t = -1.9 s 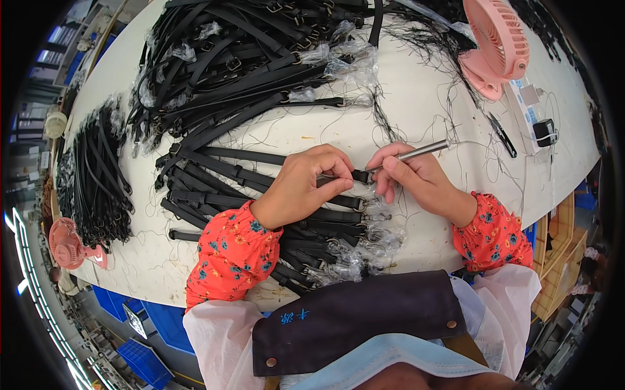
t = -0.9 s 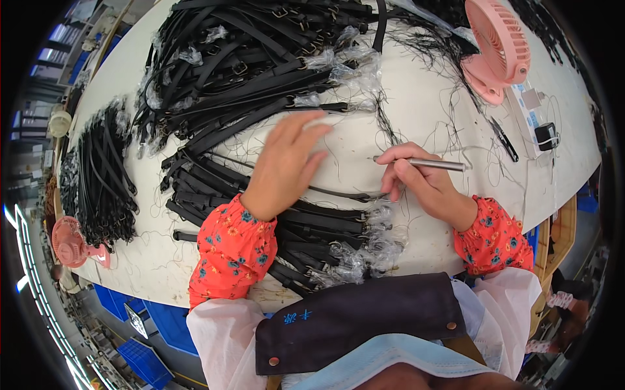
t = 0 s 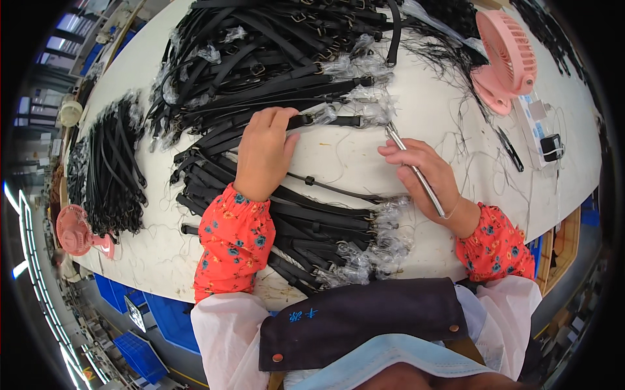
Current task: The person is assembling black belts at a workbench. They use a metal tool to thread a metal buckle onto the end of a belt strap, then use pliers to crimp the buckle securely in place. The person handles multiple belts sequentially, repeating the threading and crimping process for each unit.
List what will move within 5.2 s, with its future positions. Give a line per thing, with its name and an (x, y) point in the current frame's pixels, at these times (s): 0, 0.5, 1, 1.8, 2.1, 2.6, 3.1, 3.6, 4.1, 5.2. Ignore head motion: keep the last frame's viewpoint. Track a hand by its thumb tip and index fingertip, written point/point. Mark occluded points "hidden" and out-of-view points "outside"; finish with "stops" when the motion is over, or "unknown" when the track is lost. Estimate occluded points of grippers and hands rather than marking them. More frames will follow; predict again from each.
silver pen-shaped metal tool: (415, 170) (420, 172) (408, 179) (410, 181) (427, 174) (430, 168) (428, 169) (426, 169) (431, 165) (425, 165)
black belt with metal clasp: (249, 134) (278, 157) (284, 158) (295, 162) stops
left hand: (294, 132)/(296, 116) (349, 174)/(354, 162) (346, 179)/(354, 158) (362, 190)/(373, 170) (364, 179)/(367, 173) (357, 186)/(357, 184) (357, 188)/(358, 184) (357, 190)/(357, 187) (358, 182)/(362, 166) (361, 178)/(361, 172)
right hand: (399, 169)/(391, 158) (403, 171)/(395, 157) (392, 183)/(386, 170) (396, 182)/(389, 172) (405, 169)/(395, 154) (402, 174)/(387, 178) (400, 174)/(385, 178) (400, 174)/(385, 177) (408, 166)/(391, 163) (403, 170)/(386, 175)

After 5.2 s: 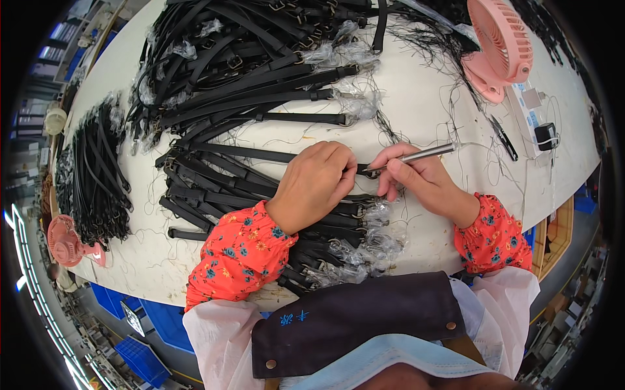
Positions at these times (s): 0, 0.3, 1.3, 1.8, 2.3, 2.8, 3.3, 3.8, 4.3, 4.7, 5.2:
silver pen-shaped metal tool: (415, 156) (414, 157) (388, 184) (384, 182) (384, 174) (388, 170) (393, 170) stops
black belt with metal clasp: (278, 156) (279, 156) (258, 158) (257, 157) (265, 158) (270, 156) (271, 161) stops
left hand: (348, 172)/(347, 165) (348, 171)/(346, 165) (322, 128)/(324, 134) (324, 129)/(325, 135) (298, 130)/(293, 111) (322, 167)/(326, 151) (325, 176)/(329, 165) (319, 155)/(320, 149) (317, 163)/(318, 155) (317, 165)/(320, 153) (317, 155)/(313, 153)
right hand: (391, 162)/(374, 168) (389, 163)/(373, 168) (363, 190)/(346, 178) (358, 186)/(343, 173) (369, 178)/(357, 168) (377, 175)/(371, 163) stops

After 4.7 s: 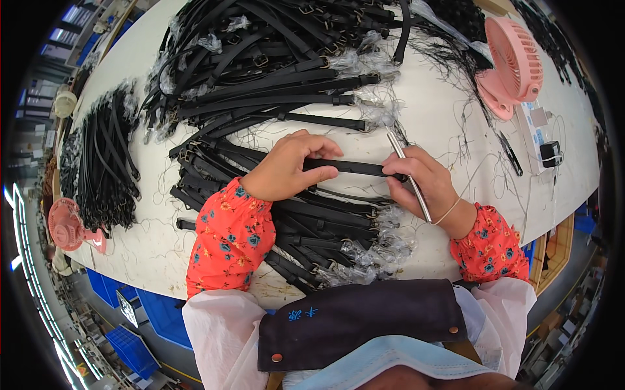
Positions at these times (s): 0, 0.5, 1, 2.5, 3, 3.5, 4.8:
silver pen-shaped metal tool: (409, 176) (409, 177) (405, 177) (424, 160) (419, 164) stops
left hand: (333, 168)/(337, 156) (334, 158)/(331, 156) (286, 109)/(290, 106) (358, 171)/(354, 165) (360, 170)/(355, 166) (359, 171)/(355, 167) (357, 166)/(357, 163)
right hand: (393, 181)/(390, 169) (393, 182)/(390, 170) (391, 182)/(386, 172) (407, 163)/(389, 167) (397, 166)/(382, 172) stops

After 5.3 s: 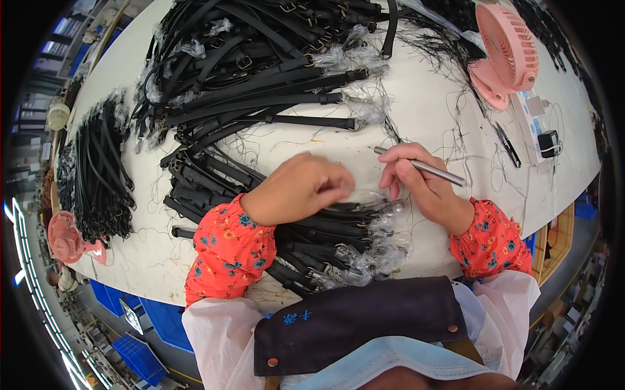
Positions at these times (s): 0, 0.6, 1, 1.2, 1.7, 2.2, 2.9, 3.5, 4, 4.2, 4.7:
silver pen-shaped metal tool: (420, 166) (397, 172) (421, 159) (424, 153) (416, 156) (417, 155) (419, 153) (428, 155) (432, 149) (436, 143) (419, 153)
black belt with metal clasp: (273, 185) (272, 165) stops
black belt with metal clasp: (277, 119) (283, 144) (284, 146) (283, 145) (284, 145) (283, 145) (283, 145) (281, 145) stops
left hand: (335, 192)/(345, 179) (349, 175)/(355, 159) (352, 169)/(368, 155) (352, 163)/(361, 157) (352, 164)/(353, 160) (350, 171)/(350, 168) (350, 175)/(347, 176) (347, 176)/(349, 162) (349, 178)/(353, 157) (354, 179)/(365, 168) (347, 165)/(346, 162)
right hand: (400, 164)/(381, 161) (387, 173)/(379, 166) (403, 153)/(392, 142) (403, 159)/(383, 164) (393, 160)/(376, 169) unknown

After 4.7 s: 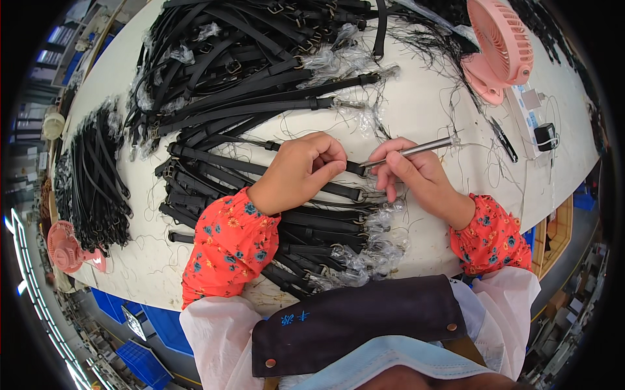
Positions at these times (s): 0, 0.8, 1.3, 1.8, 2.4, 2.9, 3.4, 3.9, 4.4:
silver pen-shaped metal tool: (412, 151) (412, 152) (416, 150) (413, 152) (412, 153) (412, 154) (409, 165) (394, 183) (434, 160)
black belt with metal clasp: (270, 145) (270, 145) (270, 145) (269, 145) (269, 147) (269, 147) (268, 149) (250, 149) (279, 134)
left hand: (340, 166)/(339, 163) (342, 180)/(339, 179) (340, 179)/(343, 165) (342, 168)/(341, 161) (343, 168)/(340, 161) unknown
right hand: (390, 153)/(371, 162) (388, 155)/(369, 161) (394, 152)/(373, 156) (392, 154)/(372, 161) (390, 157)/(370, 164) (389, 157)/(370, 164) (383, 169)/(371, 158) (389, 181)/(375, 172) (429, 155)/(420, 145)

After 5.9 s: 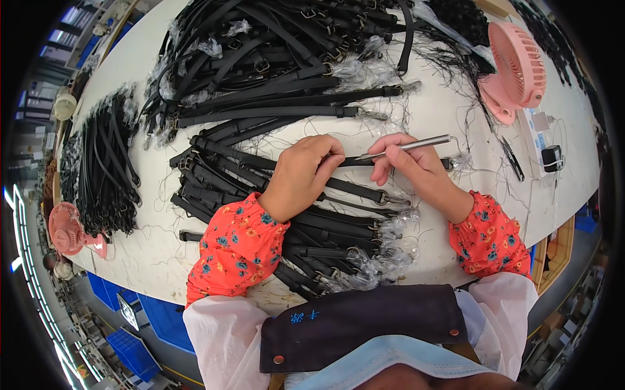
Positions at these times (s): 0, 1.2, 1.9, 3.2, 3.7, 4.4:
silver pen-shaped metal tool: (407, 146) (403, 151) (412, 150) (393, 164) (400, 196) (400, 164)
black belt with metal clasp: (330, 163) (331, 164) (331, 163) (329, 156) (276, 165) hidden
black belt with metal clasp: (265, 112) (265, 112) (265, 112) (265, 112) (265, 112) (283, 153)
left hand: (337, 158)/(336, 153) (337, 156)/(335, 151) (305, 147)/(304, 146) (328, 161)/(334, 150) (264, 154)/(262, 136) (336, 163)/(341, 155)
right hand: (389, 148)/(370, 154) (383, 154)/(366, 160) (388, 150)/(371, 150) (383, 161)/(376, 152) (379, 201)/(376, 190) (390, 166)/(379, 153)

